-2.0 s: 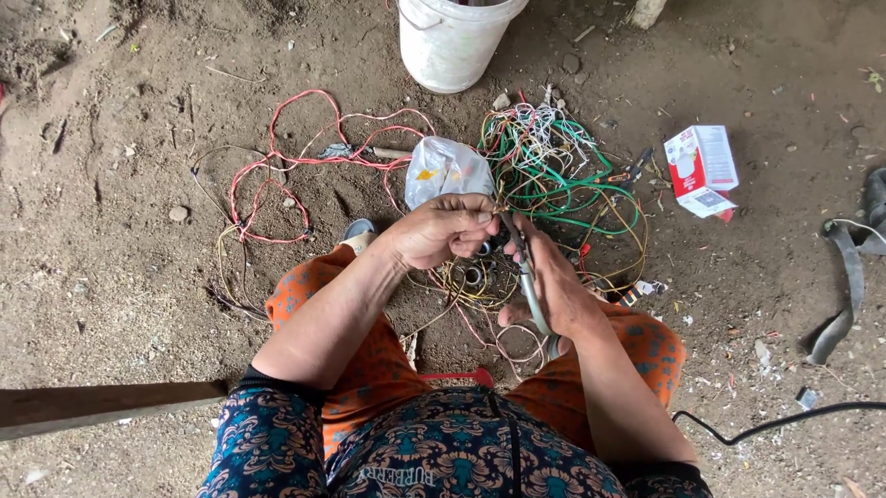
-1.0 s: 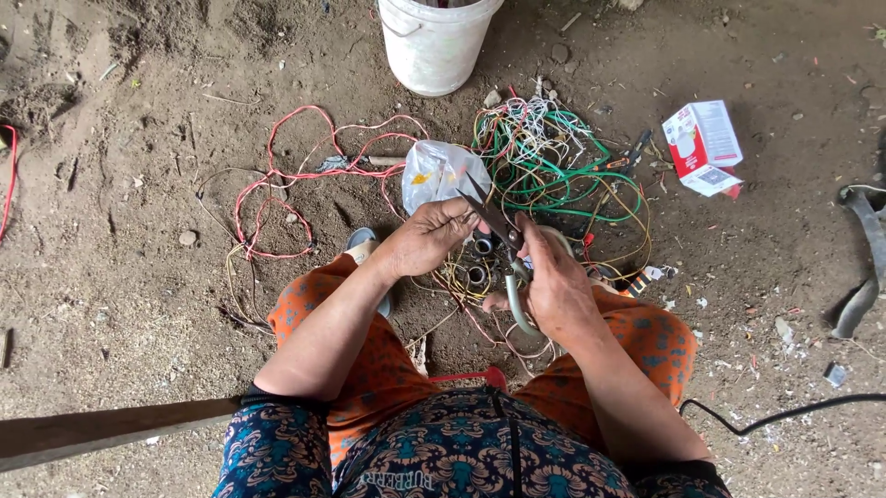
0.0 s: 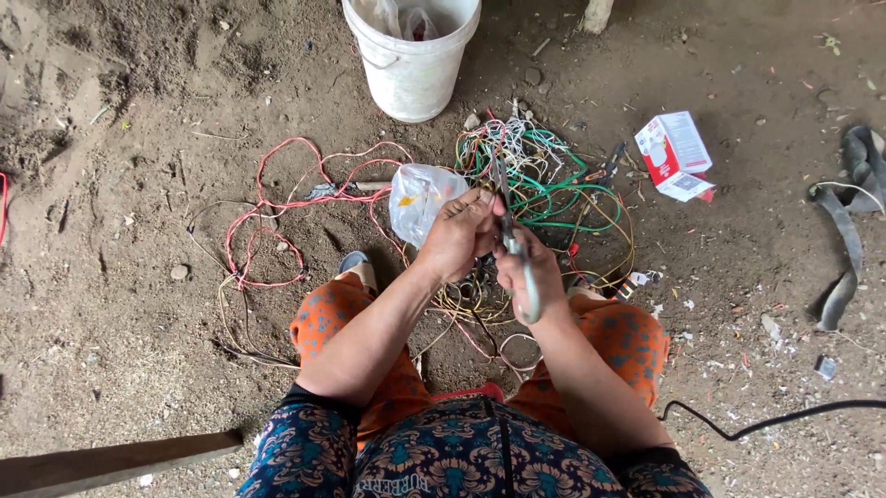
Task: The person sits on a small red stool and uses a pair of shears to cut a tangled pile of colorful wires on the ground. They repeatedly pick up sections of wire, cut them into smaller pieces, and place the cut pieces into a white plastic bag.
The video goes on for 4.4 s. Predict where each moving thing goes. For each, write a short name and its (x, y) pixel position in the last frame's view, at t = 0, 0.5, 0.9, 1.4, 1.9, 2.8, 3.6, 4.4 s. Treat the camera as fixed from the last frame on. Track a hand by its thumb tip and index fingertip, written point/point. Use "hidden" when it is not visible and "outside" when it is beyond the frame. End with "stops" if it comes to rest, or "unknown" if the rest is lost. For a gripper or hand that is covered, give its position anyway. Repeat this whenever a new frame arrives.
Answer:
metal shears with pale loop handles: (509, 232) (528, 246) (515, 252) (505, 251) (509, 250) (508, 247) (493, 265) (494, 329)
thin yellowish-brown wire: (487, 196) (488, 193) (485, 202) (474, 205) (477, 208) (462, 214) (468, 244) (480, 302)
left hand: (484, 196)/(500, 210) (483, 191)/(498, 205) (487, 206)/(488, 222) (477, 214)/(481, 229) (477, 208)/(478, 227) (469, 217)/(473, 221) (468, 232)/(466, 235) (475, 282)/(479, 295)
right hand: (506, 250)/(498, 226) (501, 280)/(517, 220) (484, 309)/(523, 214) (472, 299)/(506, 213) (500, 307)/(492, 231) (493, 271)/(513, 199) (464, 308)/(501, 231) (485, 351)/(493, 300)

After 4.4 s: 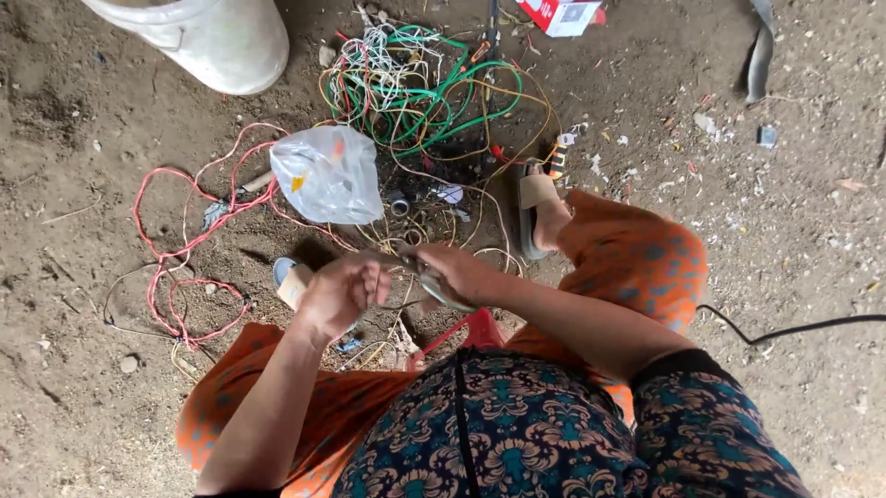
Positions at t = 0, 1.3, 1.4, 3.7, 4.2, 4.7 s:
metal shears with pale loop handles: (426, 279) (508, 266) (501, 274) (525, 244) stops
thin yellowish-brown wire: (388, 270) (271, 187) (264, 179) hidden (447, 266) (462, 280)
left hand: (371, 253)/(383, 264) (250, 170)/(257, 169) (250, 171)/(260, 177) unknown
right hand: (419, 314)/(405, 256) (492, 224)/(506, 222) (496, 234)/(504, 231) (501, 327)/(492, 315) (474, 281)/(471, 277) (464, 305)/(447, 305)

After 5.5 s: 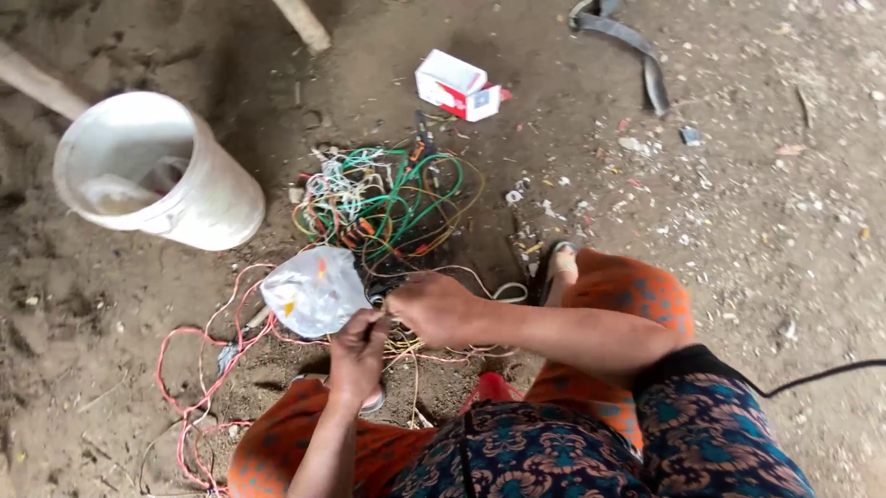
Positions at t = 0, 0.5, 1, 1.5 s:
thin yellowish-brown wire: (383, 310) (383, 271) (264, 380) (289, 305)
left hand: (386, 320)/(391, 319) (355, 307)/(364, 300) (196, 370)/(196, 372) (279, 292)/(283, 293)
right hand: (399, 317)/(404, 320) (436, 252)/(418, 233) (419, 249)/(433, 247) (420, 213)/(406, 194)

